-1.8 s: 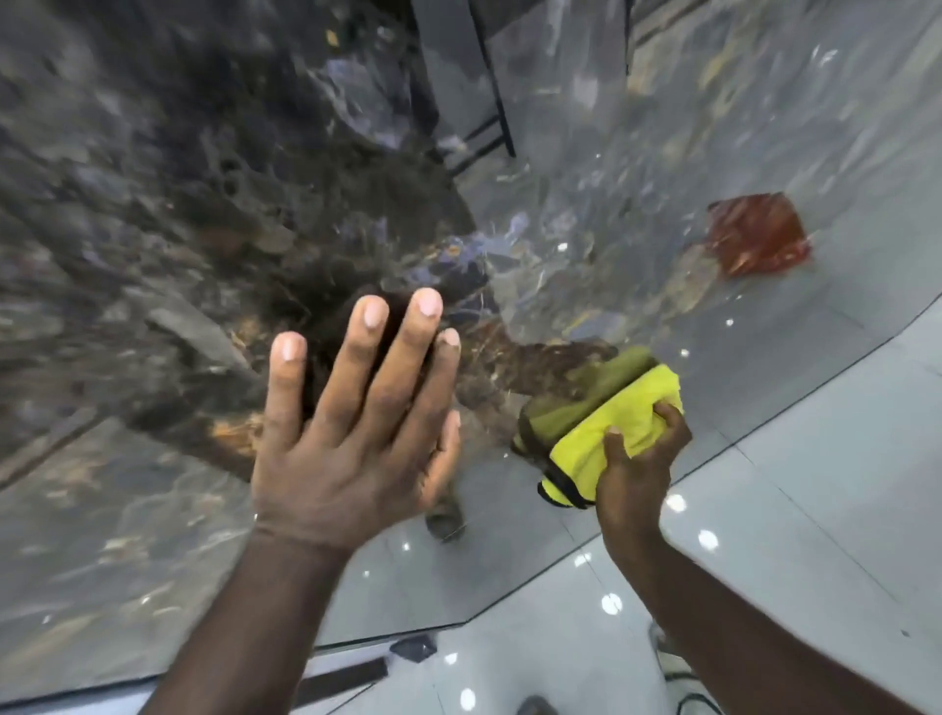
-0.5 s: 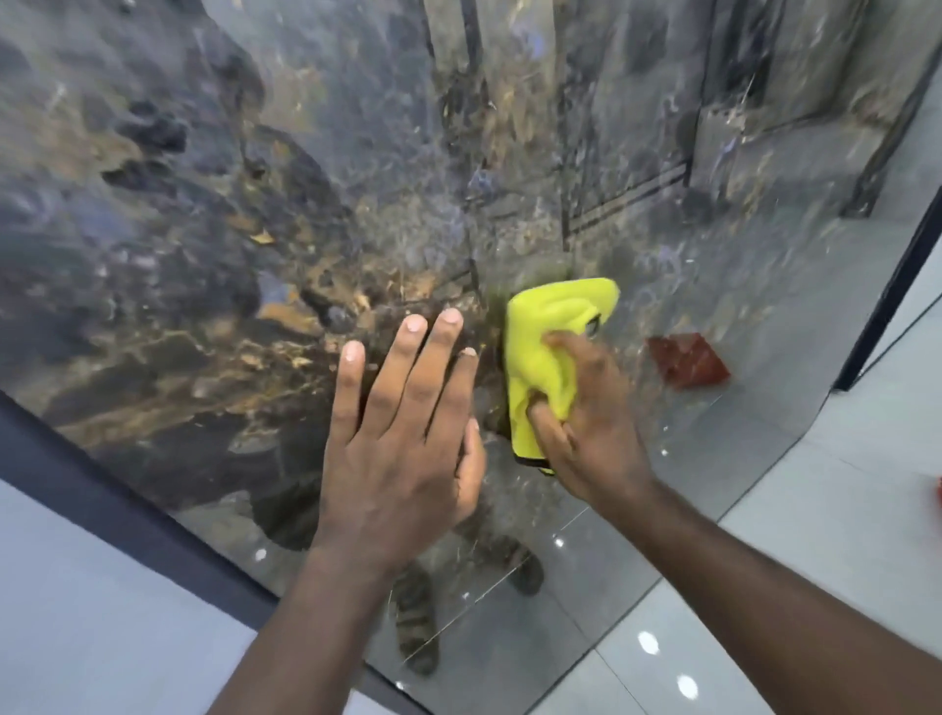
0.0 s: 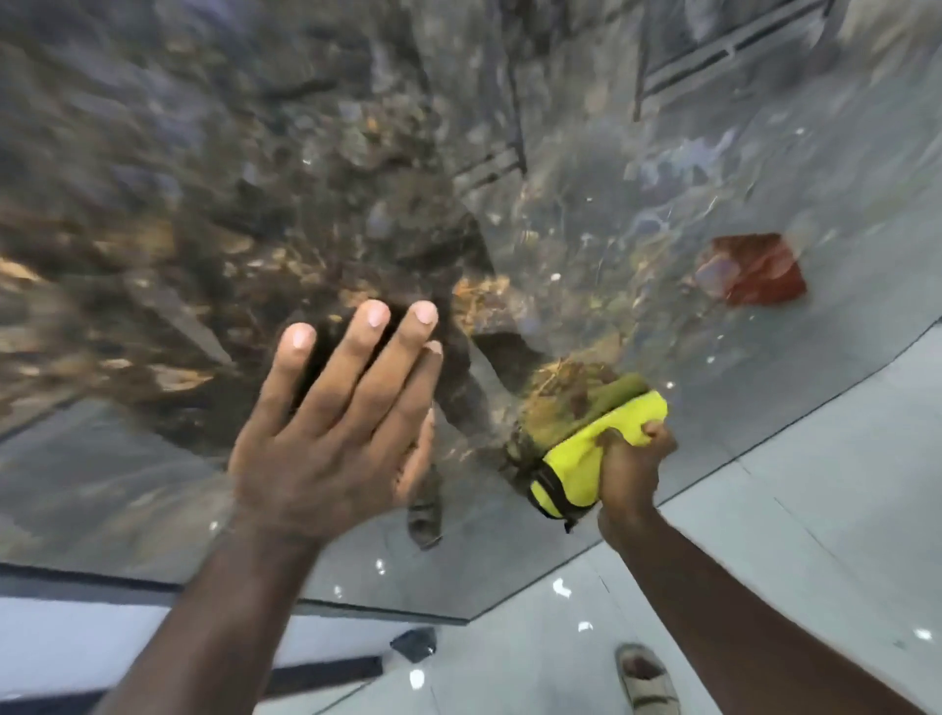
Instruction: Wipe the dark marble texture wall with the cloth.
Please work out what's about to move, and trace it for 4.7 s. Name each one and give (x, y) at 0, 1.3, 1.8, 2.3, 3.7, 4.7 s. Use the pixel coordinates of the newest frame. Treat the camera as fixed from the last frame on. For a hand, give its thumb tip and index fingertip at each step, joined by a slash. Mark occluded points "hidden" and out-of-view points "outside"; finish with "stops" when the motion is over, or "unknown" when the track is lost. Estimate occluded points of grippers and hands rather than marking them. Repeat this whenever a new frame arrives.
yellow cloth with black trim: (593, 451) (307, 449) (482, 490) (475, 533) (329, 615) (262, 549)
left hand: (410, 397)/(408, 328) (60, 532)/(15, 459) (203, 479)/(146, 419) (209, 474)/(137, 415) (97, 588)/outside (4, 622)/outside
right hand: (604, 428)/(640, 419) (301, 474)/(316, 415) (489, 473)/(528, 455) (485, 520)/(516, 512) (322, 603)/(362, 584) (261, 523)/(307, 498)

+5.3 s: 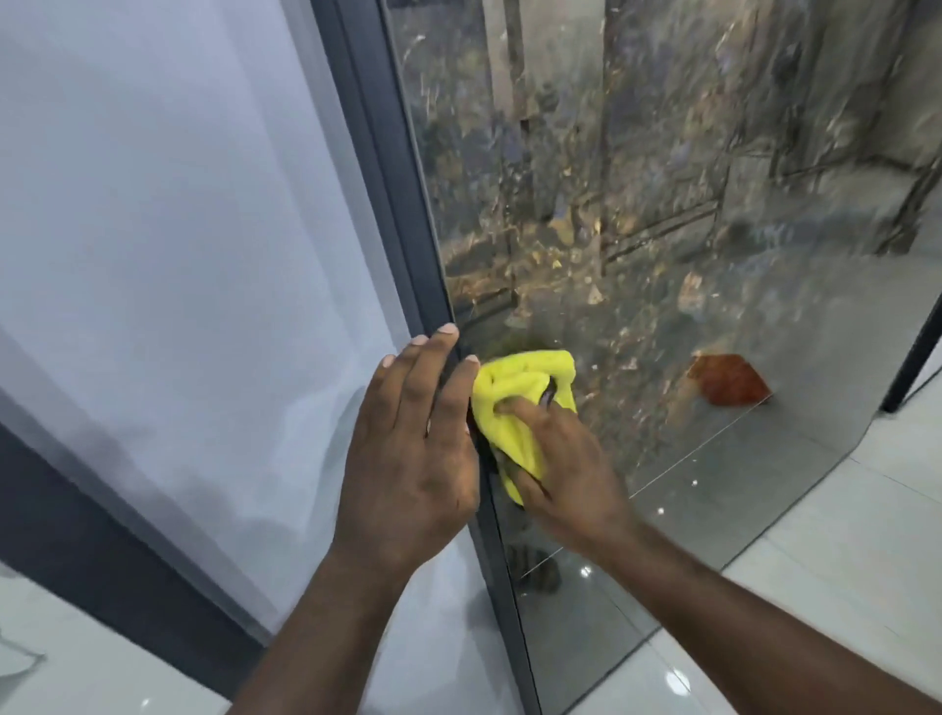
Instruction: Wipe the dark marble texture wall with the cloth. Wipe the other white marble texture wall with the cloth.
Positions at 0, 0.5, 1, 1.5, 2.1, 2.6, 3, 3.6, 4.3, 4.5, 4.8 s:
yellow cloth with black trim: (518, 413) (690, 373) (631, 494) (657, 430) (824, 404) outside outside outside outside outside outside
left hand: (446, 417)/(454, 358) (573, 385)/(572, 340) (559, 421)/(586, 368) (573, 421)/(592, 366) (693, 422)/(673, 373) outside outside outside outside outside outside
right hand: (526, 432)/(535, 379) (674, 370)/(704, 339) (618, 495)/(649, 471) (654, 423)/(688, 397) (801, 406)/(853, 350) outside outside outside outside outside outside

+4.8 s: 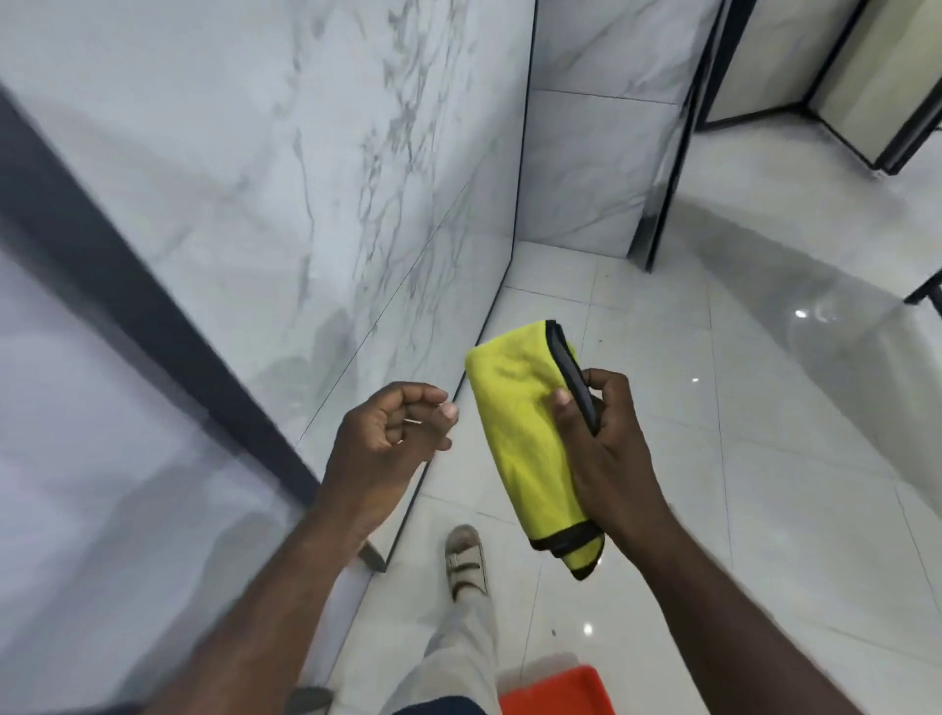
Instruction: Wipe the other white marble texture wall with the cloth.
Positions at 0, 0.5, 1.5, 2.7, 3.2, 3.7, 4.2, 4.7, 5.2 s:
yellow cloth with black trim: (534, 442) (498, 193) hidden outside outside outside outside outside outside
left hand: (455, 404)/(447, 388) (488, 172)/(470, 174) unknown
right hand: (560, 384)/(569, 376) (490, 211)/(502, 148) unknown

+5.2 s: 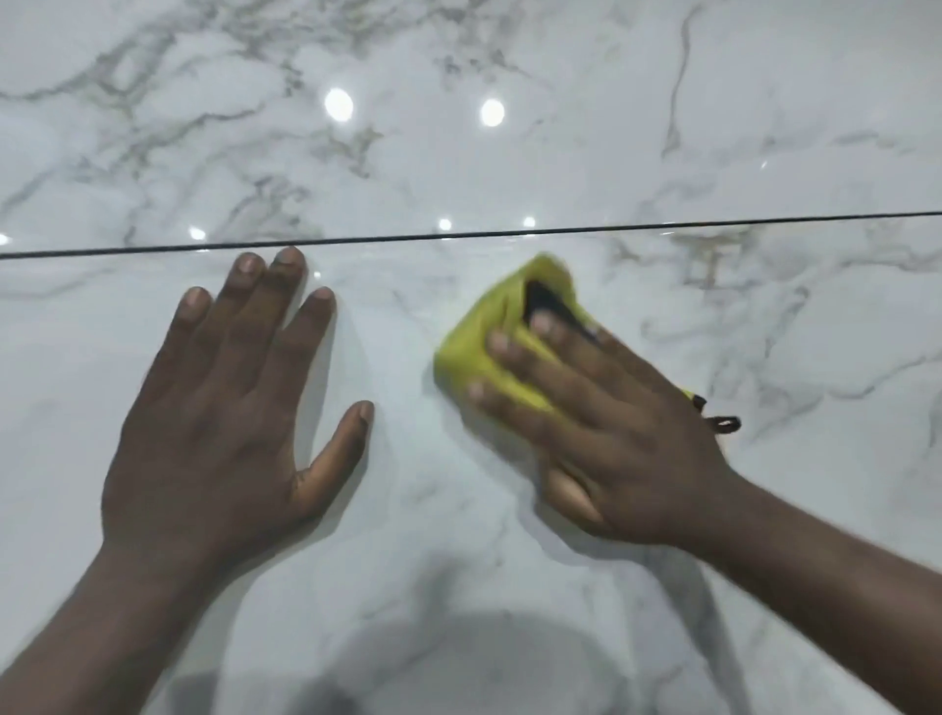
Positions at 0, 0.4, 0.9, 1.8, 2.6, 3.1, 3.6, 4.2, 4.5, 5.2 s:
yellow cloth with black trim: (537, 361) (567, 388) (838, 281) outside outside outside outside outside outside outside
left hand: (348, 392)/(302, 290) (365, 395)/(311, 294) (623, 328)/(600, 251) (731, 370)/(685, 302) outside outside outside outside outside outside
right hand: (576, 422)/(522, 360) (621, 427)/(564, 374) (814, 309)/(806, 233) outside outside outside outside outside outside outside

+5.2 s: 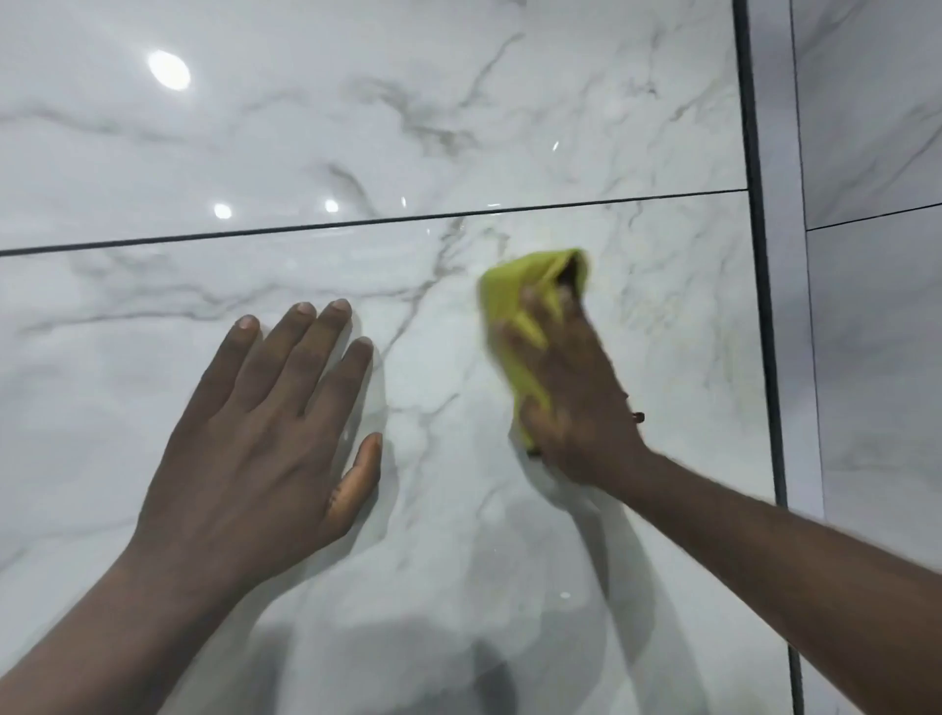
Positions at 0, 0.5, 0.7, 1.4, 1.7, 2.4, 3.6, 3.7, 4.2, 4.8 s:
yellow cloth with black trim: (536, 339) (425, 413) (507, 332) (383, 377) (73, 466) outside hidden hidden hidden hidden
left hand: (349, 425)/(324, 340) (209, 484)/(168, 379) (221, 485)/(180, 381) outside outside outside unknown
right hand: (535, 398)/(510, 342) (435, 458)/(393, 401) (473, 359)/(494, 280) (321, 414)/(339, 322) (80, 528)/(22, 440) outside unknown

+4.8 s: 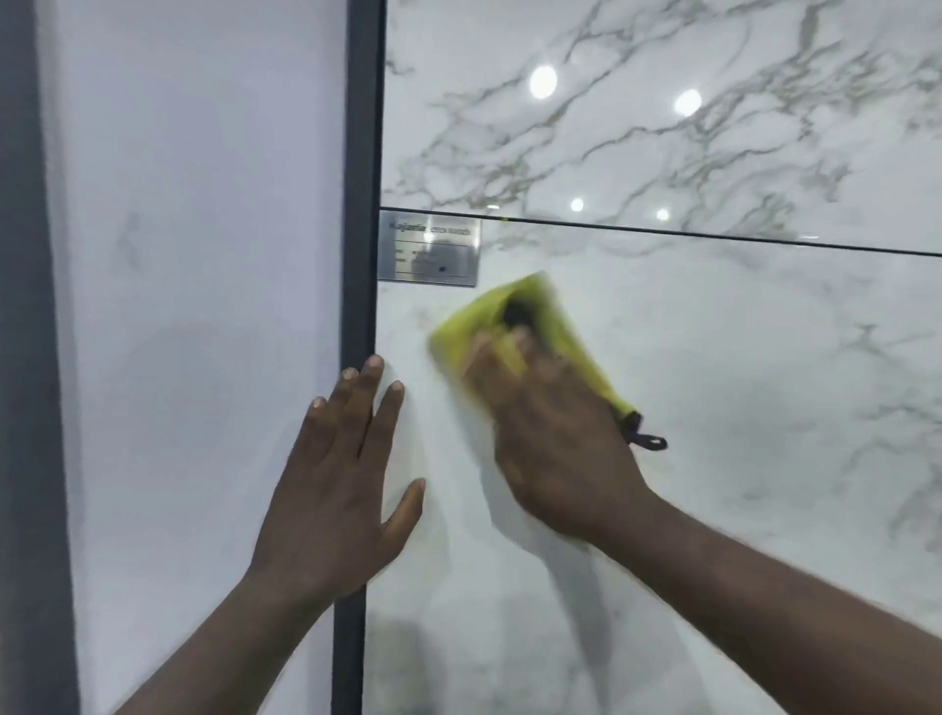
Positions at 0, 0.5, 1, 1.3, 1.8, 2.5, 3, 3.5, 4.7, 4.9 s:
yellow cloth with black trim: (523, 361) (449, 371) (591, 416) (707, 445) (772, 466) outside outside outside outside outside
left hand: (406, 481)/(381, 390) (334, 530)/(310, 448) (405, 497)/(402, 434) (502, 475)/(499, 411) (690, 444)/(695, 387) (848, 455)/(872, 385) (850, 456)/(879, 387) (862, 453)/(862, 383) outside outside
right hand: (522, 426)/(483, 365) (448, 432)/(403, 376) (523, 466)/(508, 405) (667, 455)/(686, 399) (752, 524)/(750, 472) outside (929, 581)/outside outside outside outside

